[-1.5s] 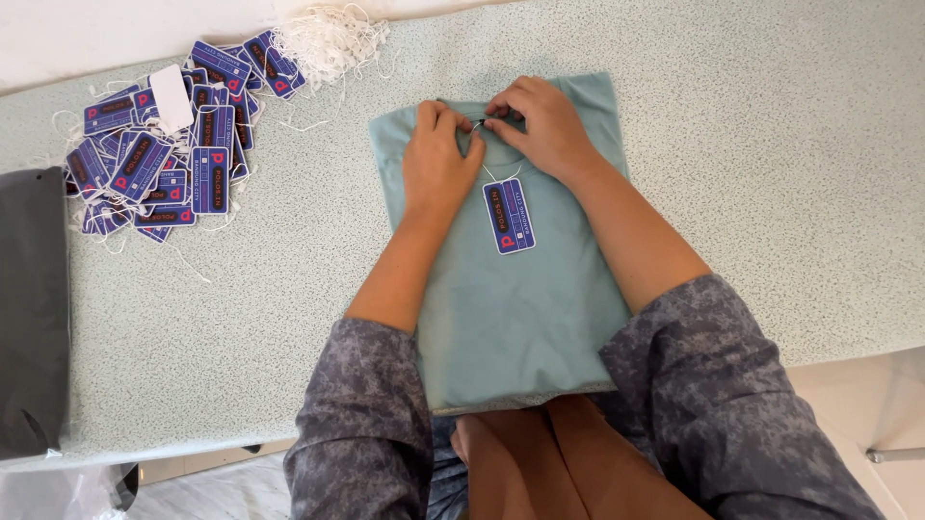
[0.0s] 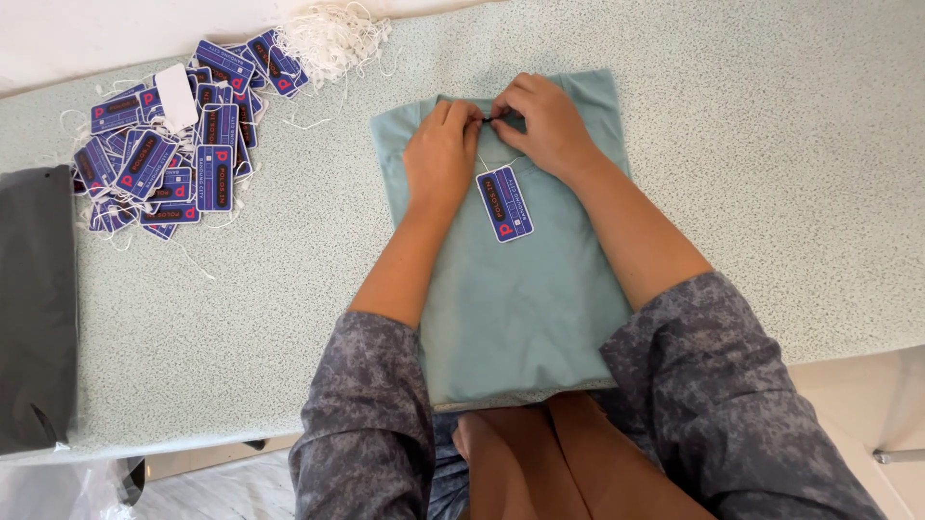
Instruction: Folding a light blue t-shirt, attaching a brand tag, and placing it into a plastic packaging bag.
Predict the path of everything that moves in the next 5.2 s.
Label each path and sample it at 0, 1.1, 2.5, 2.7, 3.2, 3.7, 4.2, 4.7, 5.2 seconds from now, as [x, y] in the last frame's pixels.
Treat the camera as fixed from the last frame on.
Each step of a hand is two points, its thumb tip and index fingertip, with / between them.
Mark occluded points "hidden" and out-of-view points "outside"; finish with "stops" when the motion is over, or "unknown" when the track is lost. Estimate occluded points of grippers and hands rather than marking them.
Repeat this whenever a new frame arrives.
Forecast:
light blue t-shirt: [510, 238] [510, 238] [510, 238] [510, 238] [510, 238] [510, 238] [515, 245] [533, 246] [569, 183]
purple brand tag with string: [504, 204] [497, 201] [495, 201] [494, 201] [492, 200] [510, 224] [521, 237] stops
left hand: [474, 122]/[474, 121] [492, 122]/[492, 120] [491, 123]/[487, 124] [491, 122]/[488, 123] [496, 126]/[484, 127] [533, 194]/[501, 185] [505, 292]/[462, 232] [508, 304]/[463, 240] [530, 231]/[492, 165]
right hand: [495, 123]/[496, 118] [510, 129]/[507, 130] [502, 122]/[502, 126] [499, 123]/[503, 127] [509, 113]/[510, 116] [502, 122]/[508, 125] [553, 74]/[541, 76] [556, 293]/[569, 222] [612, 222]/[629, 156]

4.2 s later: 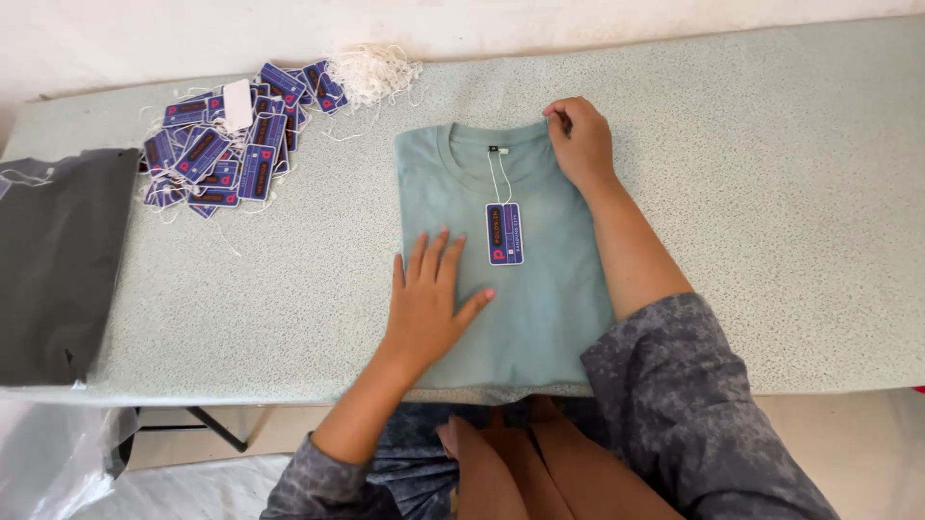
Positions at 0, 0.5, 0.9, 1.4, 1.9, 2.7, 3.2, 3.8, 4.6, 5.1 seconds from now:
light blue t-shirt: [506, 254] [520, 252] [558, 202] [458, 291] stops
clear plastic packaging bag: hidden hidden hidden hidden hidden hidden hidden [13, 436] outside outside
left hand: [492, 293]/[460, 237] [493, 304]/[460, 244] [521, 244]/[494, 185] [233, 397]/[205, 384] [178, 497]/[161, 504] [141, 421]/[107, 435] [155, 429]/[105, 431] [125, 443]/[100, 467] [23, 489]/[10, 478] [92, 472]/[81, 473]
right hand: [554, 115]/[544, 116] [538, 300]/[556, 239] [594, 243]/[615, 190] unknown

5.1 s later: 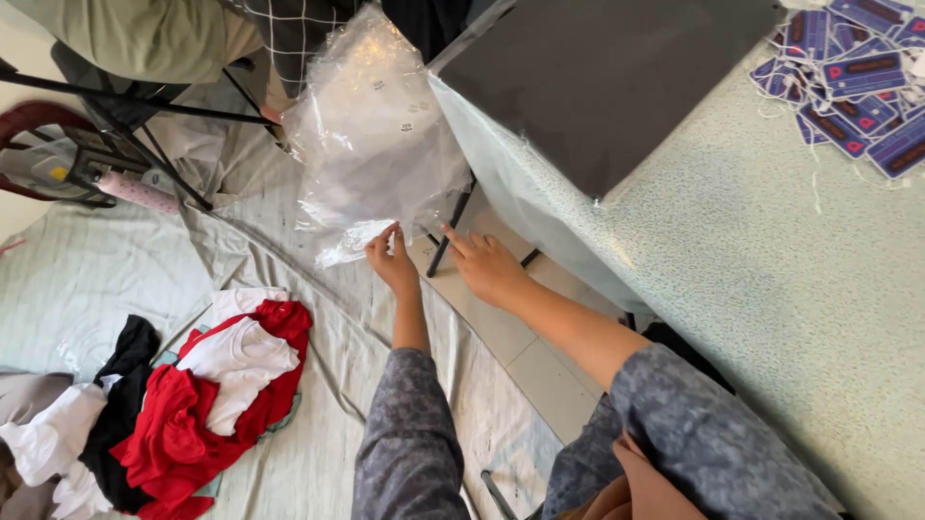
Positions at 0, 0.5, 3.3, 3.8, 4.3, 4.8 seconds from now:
clear plastic packaging bag: [376, 152] [372, 147] outside [839, 261] [787, 310] [782, 289]
left hand: [400, 231]/[397, 226] [413, 237]/[371, 255] [705, 190]/[690, 217] [592, 162]/[609, 174] [679, 157]/[677, 130] [694, 161]/[666, 123]
right hand: [465, 269]/[453, 252] [427, 248]/[419, 238] [617, 386]/[605, 366] outside outside [823, 405]/[841, 352]

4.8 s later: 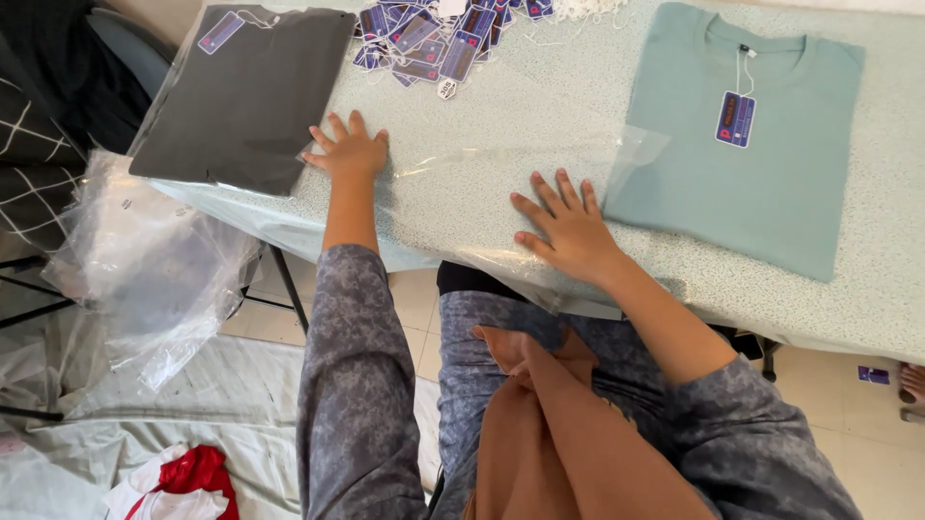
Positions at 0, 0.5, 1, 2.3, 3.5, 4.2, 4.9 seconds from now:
light blue t-shirt: [737, 142] [737, 142] [805, 175] [861, 242] [688, 229] [645, 182] [644, 182]
clear plastic packaging bag: [477, 181] [488, 169] [503, 173] [501, 167] [468, 170] [462, 164] [460, 172]
left hand: [381, 131]/[352, 116] [585, 333]/[581, 264] [570, 283]/[574, 261] [544, 260]/[552, 246] [555, 263]/[550, 225] [559, 269]/[592, 241] [564, 267]/[560, 233]
right hand: [516, 236]/[515, 197] [776, 270]/[787, 224] outside/[906, 243] [860, 269]/[884, 295] [728, 233]/[716, 201] [649, 150]/[643, 133] [742, 190]/[764, 181]

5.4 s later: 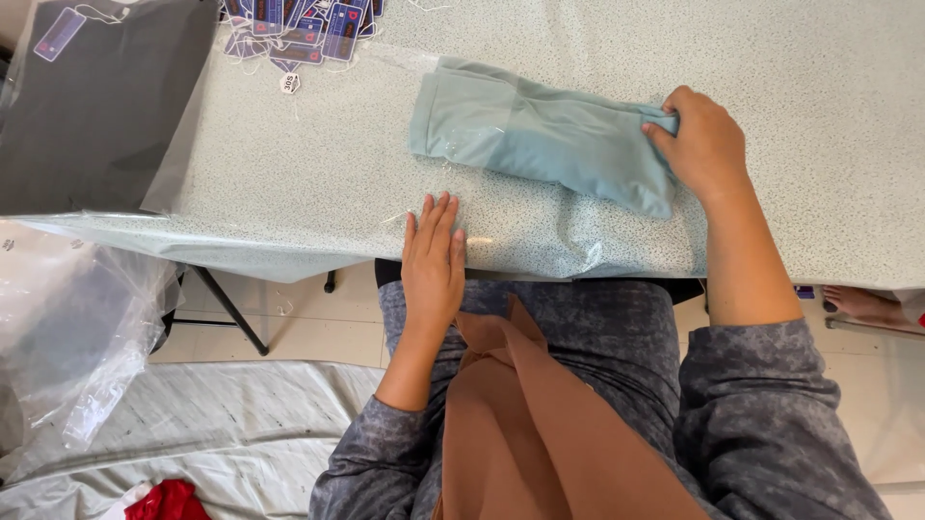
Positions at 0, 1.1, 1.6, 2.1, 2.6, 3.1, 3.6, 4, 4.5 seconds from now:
light blue t-shirt: [543, 133] [546, 130] [544, 133] [557, 181] [548, 182] [546, 183] [545, 175] [540, 177] [537, 179]
left hand: [460, 233]/[455, 199] [464, 233]/[457, 196] [459, 229]/[451, 193] [464, 231]/[446, 191] [470, 237]/[451, 199] [464, 249]/[454, 232] [457, 243]/[451, 237] [463, 252]/[461, 249] [479, 279]/[455, 268]
right hand: [647, 127]/[665, 119] [659, 112]/[661, 99] [656, 138]/[641, 153] [481, 247]/[477, 186] [464, 263]/[464, 257] [511, 164]/[492, 144] [438, 225]/[424, 178] [411, 237]/[392, 224] [447, 241]/[419, 204]

